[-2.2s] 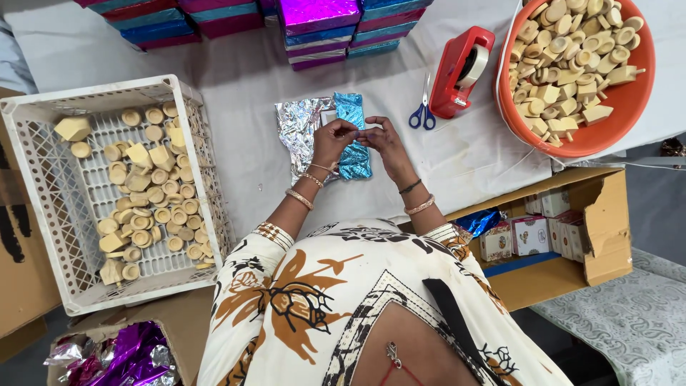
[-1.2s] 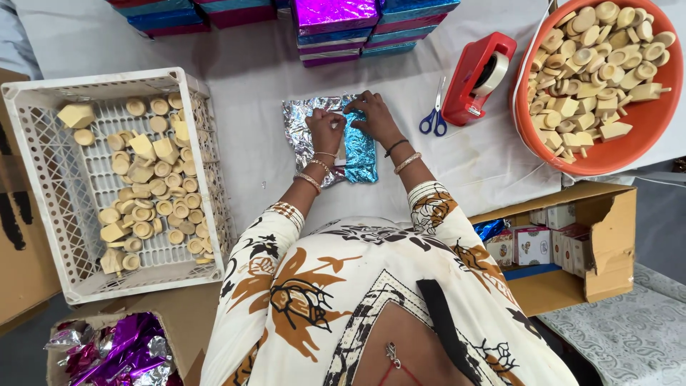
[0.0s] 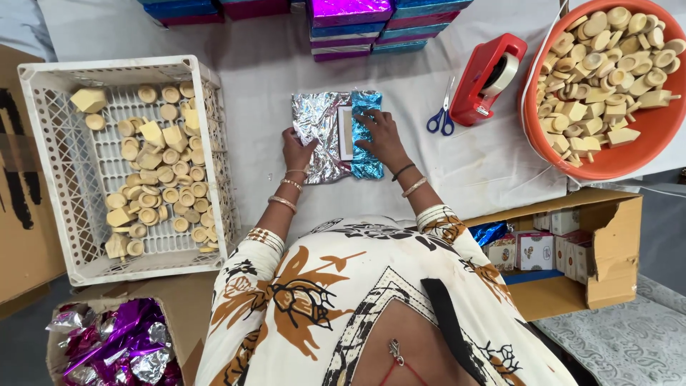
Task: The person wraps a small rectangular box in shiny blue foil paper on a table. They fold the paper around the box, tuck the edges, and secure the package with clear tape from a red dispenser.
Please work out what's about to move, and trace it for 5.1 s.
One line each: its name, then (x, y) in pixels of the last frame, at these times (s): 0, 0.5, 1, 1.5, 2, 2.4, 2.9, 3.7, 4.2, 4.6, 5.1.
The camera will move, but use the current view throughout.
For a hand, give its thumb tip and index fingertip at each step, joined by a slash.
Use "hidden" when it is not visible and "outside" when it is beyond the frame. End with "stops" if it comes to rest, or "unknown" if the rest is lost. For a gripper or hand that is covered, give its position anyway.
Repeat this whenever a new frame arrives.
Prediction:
shiny blue foil wrapping paper: (338, 136) (352, 136) (356, 135) (357, 132) (358, 132) (358, 129) (359, 131) (358, 131) (355, 133) stops
left hand: (316, 140)/(292, 128) (341, 143)/(336, 119) (358, 139)/(349, 104) (366, 142)/(356, 103) (367, 137)/(358, 100) (353, 189)/(361, 172) (345, 180)/(352, 171) (362, 154)/(358, 112) (363, 159)/(364, 106) stops
right hand: (358, 145)/(355, 116) (355, 147)/(351, 110) (358, 143)/(354, 110) (365, 122)/(364, 93) (365, 126)/(363, 113) (365, 126)/(360, 113) (366, 127)/(362, 114) (365, 126)/(360, 110) (365, 132)/(374, 119) (377, 158)/(388, 143) (490, 111)/(492, 110)

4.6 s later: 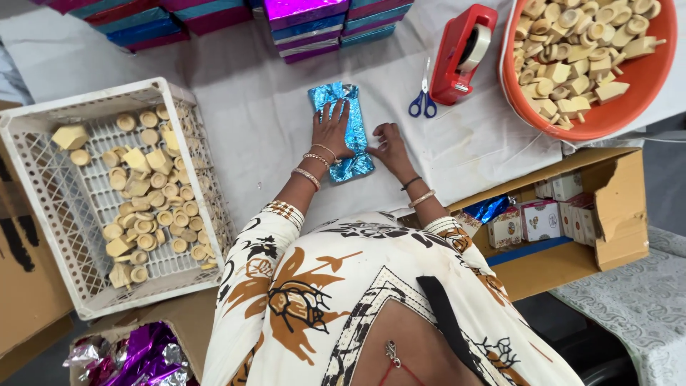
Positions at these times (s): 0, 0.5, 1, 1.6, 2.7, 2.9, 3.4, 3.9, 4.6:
right hand: (367, 150)/(375, 133) (475, 85)/(477, 84) (475, 78)/(472, 81) (464, 92)/(469, 94) (463, 94)/(464, 96) (437, 116)/(438, 116) (363, 129)/(366, 126) (353, 130)/(360, 125) (355, 131)/(373, 117)

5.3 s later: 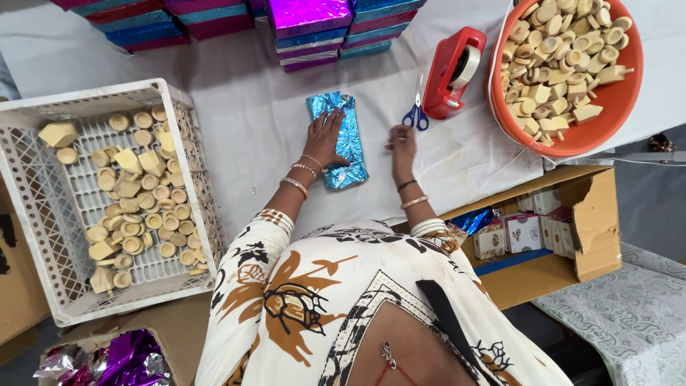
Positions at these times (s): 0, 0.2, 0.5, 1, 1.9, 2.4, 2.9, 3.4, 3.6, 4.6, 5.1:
right hand: (394, 130)/(395, 127) (442, 121)/(447, 120) (467, 108)/(467, 104) (458, 97)/(462, 100) (449, 112)/(451, 112) (445, 114)/(445, 116) (363, 136)/(365, 133) (344, 125)/(347, 124) (345, 125)/(347, 124) (346, 126)/(348, 125) (355, 122)/(363, 118)

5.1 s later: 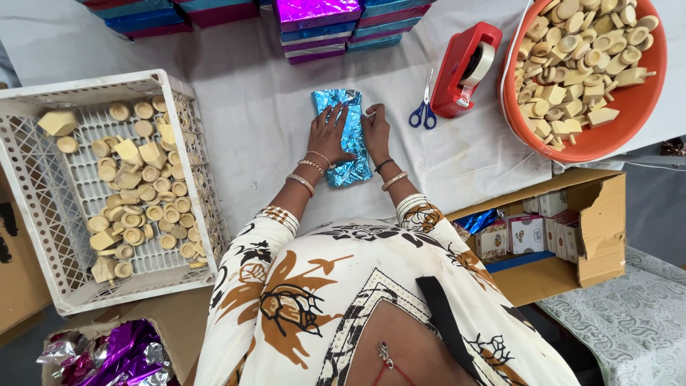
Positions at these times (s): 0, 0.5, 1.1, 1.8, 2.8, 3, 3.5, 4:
shiny blue foil wrapping paper: (341, 137) (342, 134) (339, 120) (344, 128) (347, 128) (346, 125) (344, 129) (344, 131)
left hand: (353, 160)/(347, 105) (353, 144)/(332, 100) (334, 108)/(305, 81) (345, 115)/(330, 84) (348, 117)/(338, 87) (347, 114)/(341, 89) (351, 112)/(346, 98) (350, 108)/(345, 101)
right hand: (362, 116)/(370, 111) (359, 118)/(368, 111) (350, 123)/(361, 89) (365, 112)/(365, 99) (366, 117)/(376, 99) (369, 107)/(377, 96) (365, 121)/(368, 115) (360, 124)/(356, 118)

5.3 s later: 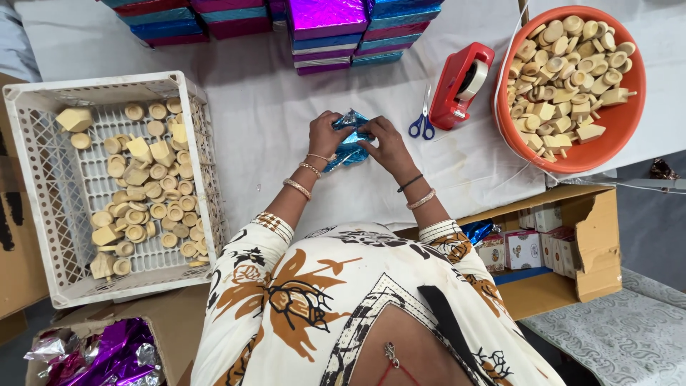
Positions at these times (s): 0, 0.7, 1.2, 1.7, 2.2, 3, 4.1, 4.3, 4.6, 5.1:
left hand: (353, 129)/(344, 121) (351, 125)/(344, 121) (349, 125)/(342, 117) (332, 138)/(328, 135) (340, 140)/(340, 136) (342, 150)/(347, 138) (338, 129)/(341, 126) (336, 131)/(342, 127) (342, 134)/(341, 127) (343, 143)/(343, 142)
right hand: (360, 143)/(360, 130) (361, 135)/(363, 126) (358, 137)/(354, 129) (357, 141)/(340, 129) (359, 139)/(344, 126) (366, 129)/(364, 111) (361, 126)/(356, 121) (362, 127)/(358, 123) (358, 131)/(361, 116) (362, 141)/(361, 137)

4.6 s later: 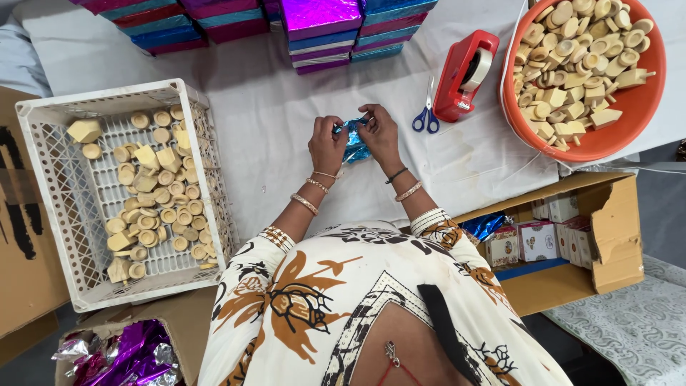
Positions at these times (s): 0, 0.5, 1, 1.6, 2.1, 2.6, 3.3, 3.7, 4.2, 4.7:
shiny blue foil wrapping paper: (354, 139) (355, 143) (358, 141) (361, 139) (359, 139) (354, 121) stops
left hand: (344, 129)/(341, 122) (345, 139)/(344, 138) (349, 144)/(348, 142) (349, 151)/(359, 133) (346, 149)/(362, 135) (342, 132)/(358, 114) (342, 128)/(352, 106) (341, 129)/(353, 106) (339, 131)/(356, 111) (338, 130)/(360, 113)
right hand: (359, 126)/(361, 110) (365, 135)/(363, 132) (366, 145)/(364, 135) (367, 144)/(362, 132) (463, 114)/(474, 106) (432, 108)/(436, 97) (372, 121)/(375, 113) (366, 126)/(359, 116) (365, 117)/(363, 110) (372, 123)/(367, 115)

